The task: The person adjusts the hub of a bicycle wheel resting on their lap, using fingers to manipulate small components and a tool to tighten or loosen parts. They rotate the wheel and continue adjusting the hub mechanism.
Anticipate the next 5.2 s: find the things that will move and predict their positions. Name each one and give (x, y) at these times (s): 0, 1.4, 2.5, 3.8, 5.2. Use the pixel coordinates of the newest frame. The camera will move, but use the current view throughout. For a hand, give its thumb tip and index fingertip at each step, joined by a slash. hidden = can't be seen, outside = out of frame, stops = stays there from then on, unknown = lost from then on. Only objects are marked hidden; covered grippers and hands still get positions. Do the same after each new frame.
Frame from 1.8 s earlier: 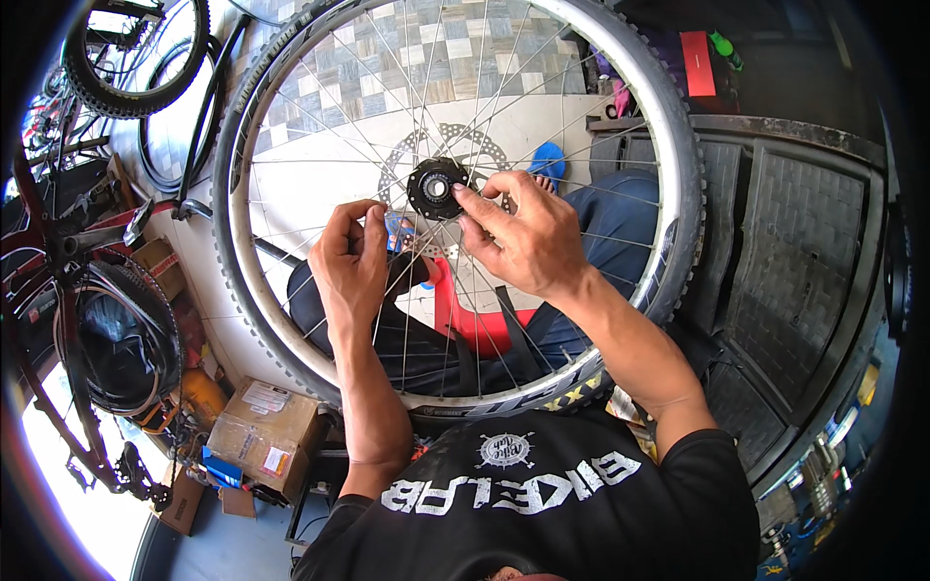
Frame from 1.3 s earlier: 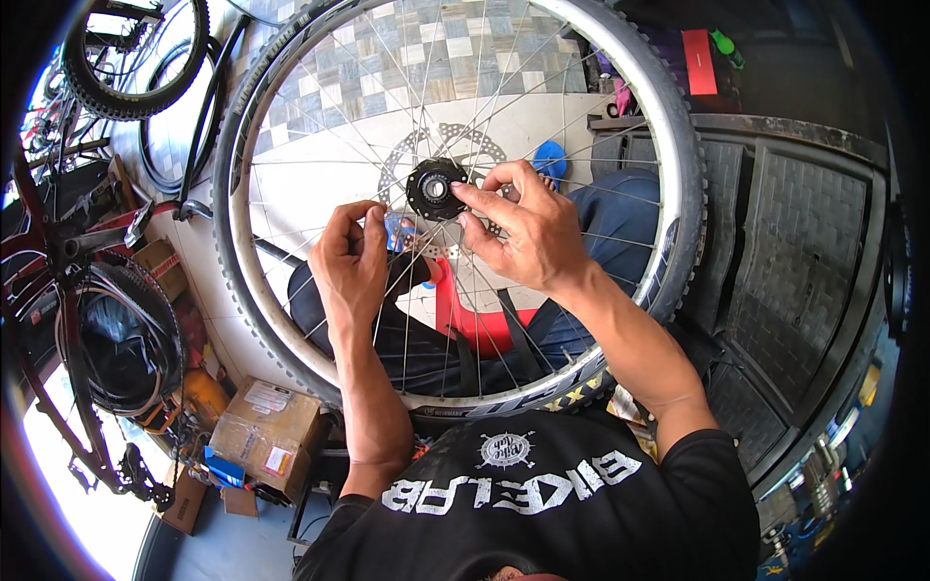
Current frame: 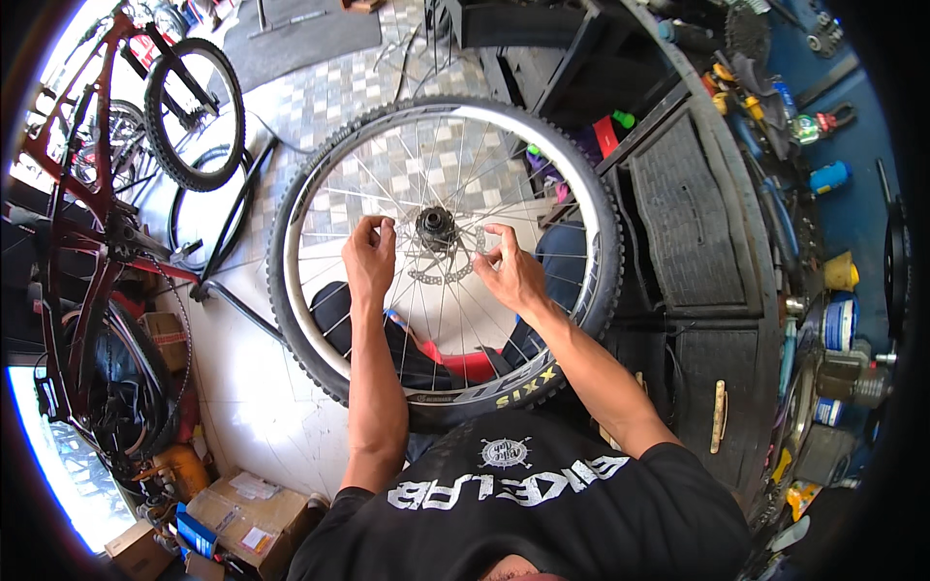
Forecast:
bicycle wheel with Maxxis tire: (436, 235) (455, 240) (454, 242) (454, 250) (434, 255)
gray cleaning cloth: (693, 35) (693, 35) (693, 35) (693, 35) (721, 289)
left hand: (388, 221)/(386, 226) (463, 195)/(470, 204) (488, 201)/(490, 191) (446, 213)/(474, 205) (430, 196)/(461, 203)
right hand: (473, 259)/(490, 227) (759, 269)/(777, 293) (807, 43)/(817, 34) unknown

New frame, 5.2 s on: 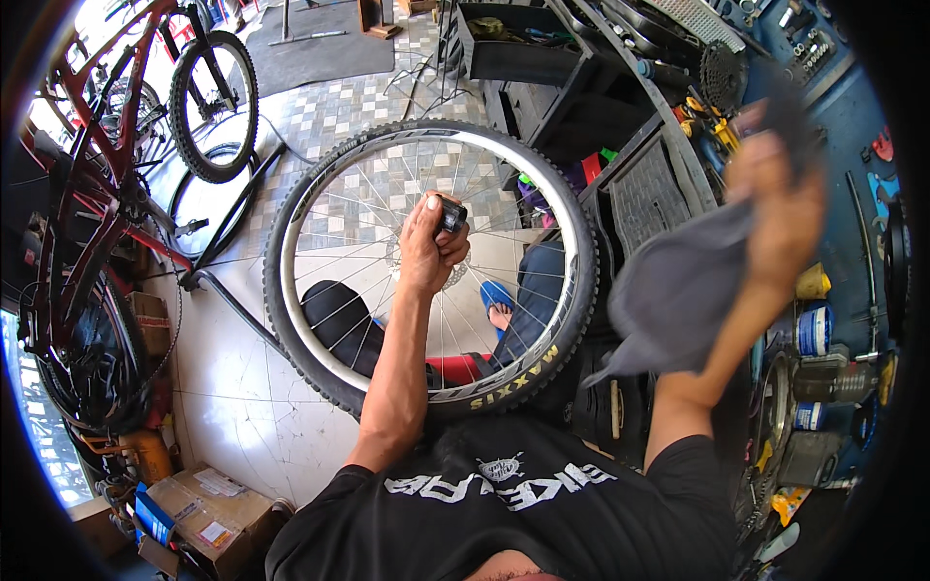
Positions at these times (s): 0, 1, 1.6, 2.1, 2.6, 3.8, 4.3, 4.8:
black cylindrical hub tool: (450, 218) (455, 243) (446, 227) (458, 230) (456, 234) (444, 235) (458, 241) (438, 247)
gray cleaning cloth: (686, 283) (501, 293) (530, 289) (492, 285) (504, 276) (480, 274) (478, 291) (528, 314)
left hand: (429, 196)/(455, 207) (442, 213)/(454, 229) (425, 204)/(449, 214) (438, 207)/(459, 216) (447, 203)/(466, 230) (433, 203)/(457, 228) (442, 209)/(467, 232) (425, 206)/(454, 235)
right hand: (748, 151)/(751, 107) (473, 270)/(467, 262) (539, 244)/(513, 249) (481, 275)/(461, 249) (499, 251)/(466, 235) (501, 282)/(475, 251) (472, 264)/(468, 273) (576, 261)/(539, 257)

